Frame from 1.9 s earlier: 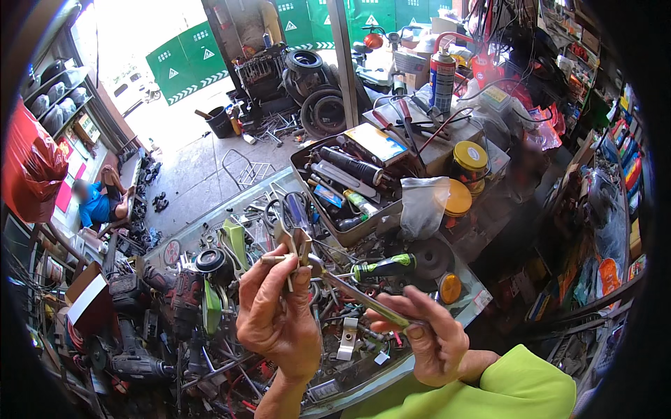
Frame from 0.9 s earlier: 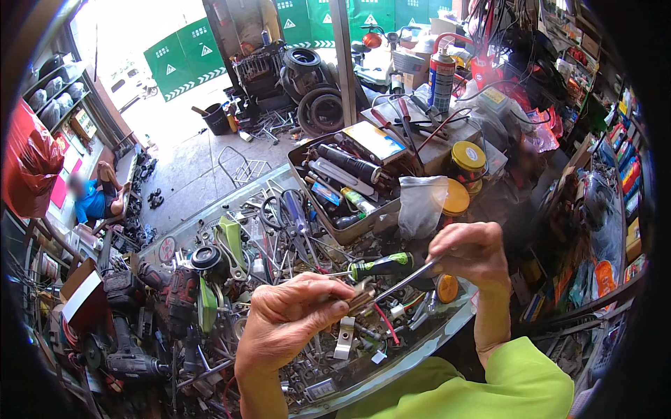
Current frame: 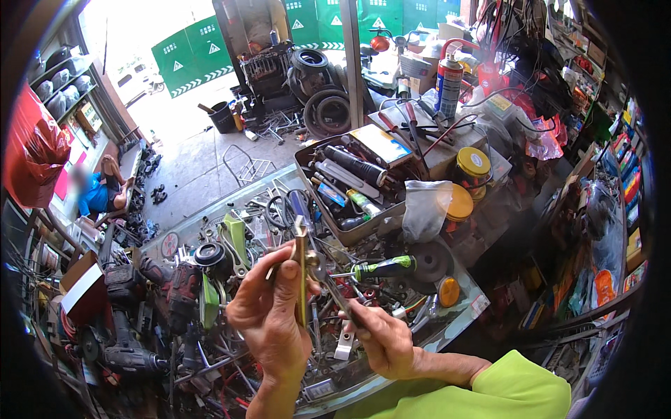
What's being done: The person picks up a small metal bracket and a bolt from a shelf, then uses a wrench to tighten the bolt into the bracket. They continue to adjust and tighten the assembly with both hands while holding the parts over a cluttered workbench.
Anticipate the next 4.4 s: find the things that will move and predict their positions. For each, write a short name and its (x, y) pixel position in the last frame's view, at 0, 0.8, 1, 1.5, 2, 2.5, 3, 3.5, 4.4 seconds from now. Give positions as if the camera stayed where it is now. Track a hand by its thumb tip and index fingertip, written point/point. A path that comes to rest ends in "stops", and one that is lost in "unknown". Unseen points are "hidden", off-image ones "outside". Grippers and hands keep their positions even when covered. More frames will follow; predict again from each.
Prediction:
steel open-end wrench: (338, 297) (385, 288) (403, 298) (366, 304) (366, 309) (359, 308) (379, 332) (372, 314) (365, 329)
perforated brass-colored metal bracket: (302, 280) (320, 306) (352, 304) (314, 263) (321, 262) (328, 260) (287, 259) (324, 317) (327, 321)
small metal bolt: (311, 259) (340, 281) hidden hidden hidden (301, 257) (316, 271) (333, 285) (342, 300)
left hand: (291, 269)/(288, 251) (311, 269)/(322, 261) (345, 294)/(349, 285) (312, 267)/(307, 257) (330, 272)/(316, 255) (335, 271)/(324, 256) (282, 278)/(279, 263) (313, 272)/(328, 251) (327, 274)/(337, 260)
right hand: (359, 328)/(353, 301) (403, 300)/(400, 295) (423, 299)/(426, 285) (387, 321)/(390, 301) (380, 327)/(383, 301) (379, 320)/(353, 326) (406, 332)/(387, 354) (386, 332)/(370, 319) (378, 344)/(362, 352)

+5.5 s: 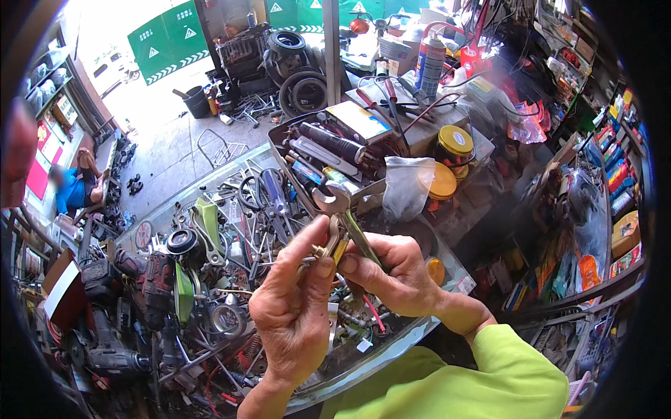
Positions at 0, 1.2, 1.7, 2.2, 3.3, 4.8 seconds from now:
steel open-end wrench: (356, 235) (406, 196) (410, 203) (404, 189) (351, 246) (339, 238)
perforated brass-colored metal bracket: (334, 249) (362, 221) (362, 215) (368, 211) (325, 280) (320, 284)
small metal bolt: (319, 252) (339, 237) (337, 226) (336, 227) hidden (310, 245)
left hand: (330, 263)/(317, 223) (351, 245)/(350, 230) (355, 239)/(351, 230) (353, 238)/(340, 229) (325, 251)/(329, 249) (314, 245)/(318, 235)
right hand: (346, 264)/(334, 263) (381, 230)/(373, 219) (372, 234)/(371, 212) (387, 223)/(380, 216) (340, 263)/(341, 250) (336, 256)/(338, 252)

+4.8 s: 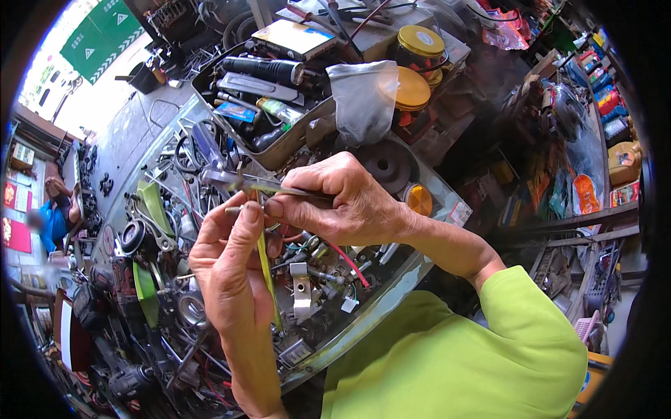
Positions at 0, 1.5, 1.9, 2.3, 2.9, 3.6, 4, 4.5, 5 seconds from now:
steel open-end wrench: (275, 189) (271, 245) (302, 144) (300, 163) (311, 161) stops
perforated brass-colored metal bracket: (263, 257) (261, 291) (240, 296) (256, 298) (271, 309) (245, 269) (244, 267) (241, 274) (249, 266)
small metal bolt: (237, 209) hidden (213, 258) (226, 256) (280, 260) (259, 263) (261, 259) (257, 259) (264, 264)
left hand: (240, 210)/(245, 193) (240, 256)/(243, 244) (188, 259)/(208, 245) (210, 255)/(236, 239) (262, 276)/(273, 248) (254, 272)/(236, 242) (253, 269)/(232, 239) (253, 272)/(225, 248) (253, 274)/(238, 247)
right hand: (275, 215)/(280, 207) (273, 266)/(264, 244) (295, 164)/(308, 144) (310, 163)/(312, 144) (270, 279)/(264, 252) (271, 278)/(260, 252) (268, 271)/(263, 252) (266, 278)/(274, 260) (269, 274)/(272, 261)

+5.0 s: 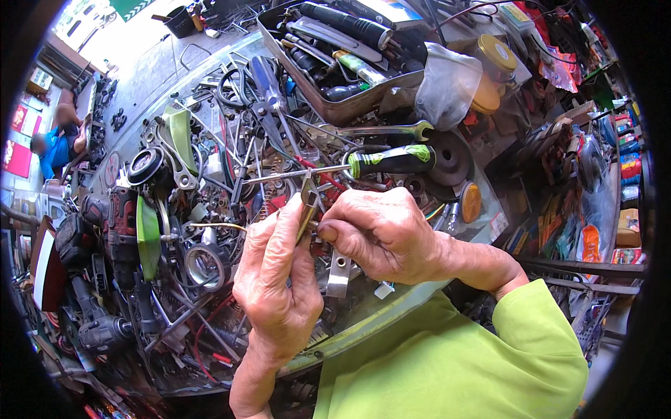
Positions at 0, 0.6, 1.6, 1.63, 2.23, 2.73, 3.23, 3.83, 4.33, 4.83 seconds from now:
perforated brass-colored metal bracket: (302, 224) (295, 227) (286, 234) (287, 235) (286, 234) (291, 237) (293, 232) (290, 233) (292, 233) (297, 229)
left hand: (300, 236)/(299, 198) (298, 239)/(291, 199) (303, 244)/(273, 200) (303, 243)/(270, 197) (302, 240)/(276, 200) (307, 245)/(289, 206) (305, 241)/(287, 206) (302, 245)/(279, 205) (305, 245)/(282, 206) (309, 242)/(287, 205)
right hand: (323, 239)/(328, 224) (318, 250)/(323, 224) (324, 253)/(324, 233) (324, 253)/(323, 236) (322, 249)/(325, 220) (326, 255)/(322, 221) (324, 247)/(327, 224) (324, 247)/(330, 218) (326, 241)/(325, 219) (327, 236)/(325, 213)

